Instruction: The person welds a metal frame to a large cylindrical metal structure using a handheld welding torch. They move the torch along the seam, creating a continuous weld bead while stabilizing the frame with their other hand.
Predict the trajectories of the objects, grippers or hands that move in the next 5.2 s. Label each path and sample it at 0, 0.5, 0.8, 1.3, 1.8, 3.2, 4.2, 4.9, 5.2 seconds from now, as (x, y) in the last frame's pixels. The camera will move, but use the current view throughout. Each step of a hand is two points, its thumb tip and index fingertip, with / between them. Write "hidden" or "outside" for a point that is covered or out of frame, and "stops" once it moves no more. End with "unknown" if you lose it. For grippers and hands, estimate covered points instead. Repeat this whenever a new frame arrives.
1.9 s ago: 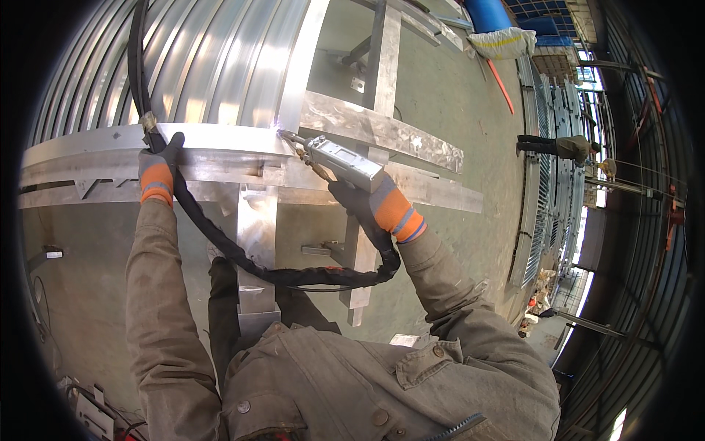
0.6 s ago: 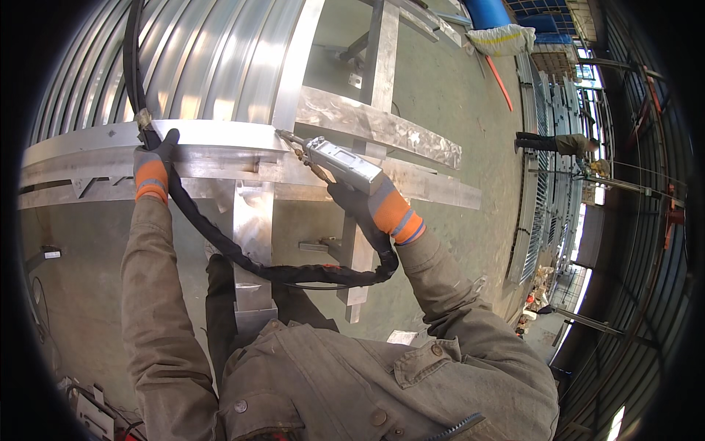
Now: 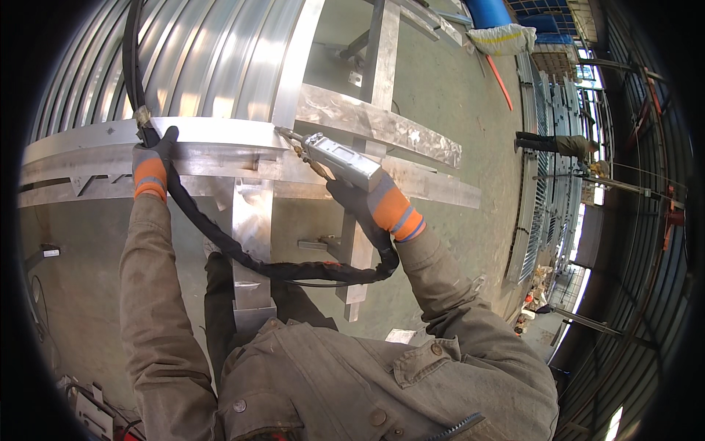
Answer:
left hand: (176, 128)/(155, 148) (175, 128)/(157, 148) (176, 128)/(159, 147) (176, 128)/(156, 147) (177, 129)/(154, 147) (176, 131)/(171, 147) stops
right hand: (332, 186)/(331, 161) (334, 189)/(334, 169) (348, 202)/(342, 192) (344, 194)/(347, 197) (339, 196)/(340, 193) (337, 186)/(336, 157) (339, 190)/(338, 161) (343, 195)/(339, 165) (344, 197)/(340, 166)

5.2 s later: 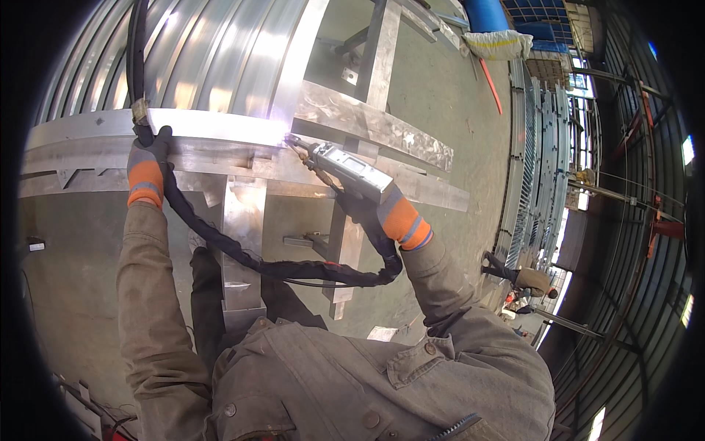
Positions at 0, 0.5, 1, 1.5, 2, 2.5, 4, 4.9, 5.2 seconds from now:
silver handheld welding torch with black cable: (352, 171) (355, 175) (353, 174) (355, 178) (357, 181) (355, 181) (355, 180) (352, 158) (350, 157)
right hand: (342, 200)/(338, 169) (343, 202)/(340, 176) (342, 203)/(339, 175) (342, 202)/(340, 181) (343, 208)/(343, 185) (342, 210)/(341, 185) (342, 205)/(342, 188) (338, 189)/(340, 164) (335, 186)/(337, 163)

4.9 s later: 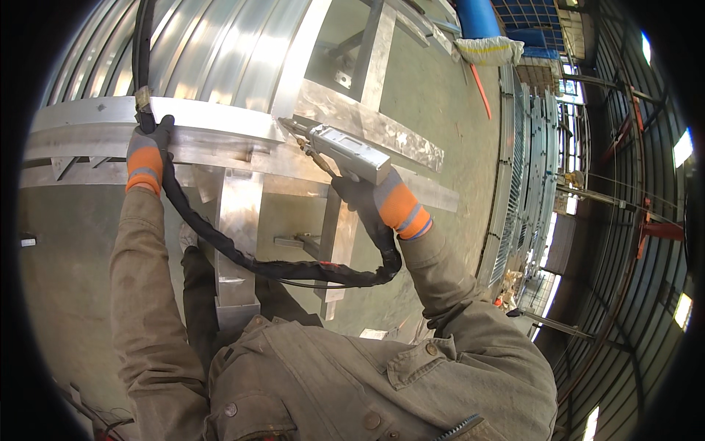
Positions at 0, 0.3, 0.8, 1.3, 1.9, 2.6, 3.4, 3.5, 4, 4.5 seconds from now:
right hand: (336, 182)/(338, 159) (333, 179)/(334, 158) (334, 180)/(333, 157) (333, 180)/(334, 158) (334, 183)/(334, 165) (335, 184)/(340, 174) (331, 182)/(334, 166) stops

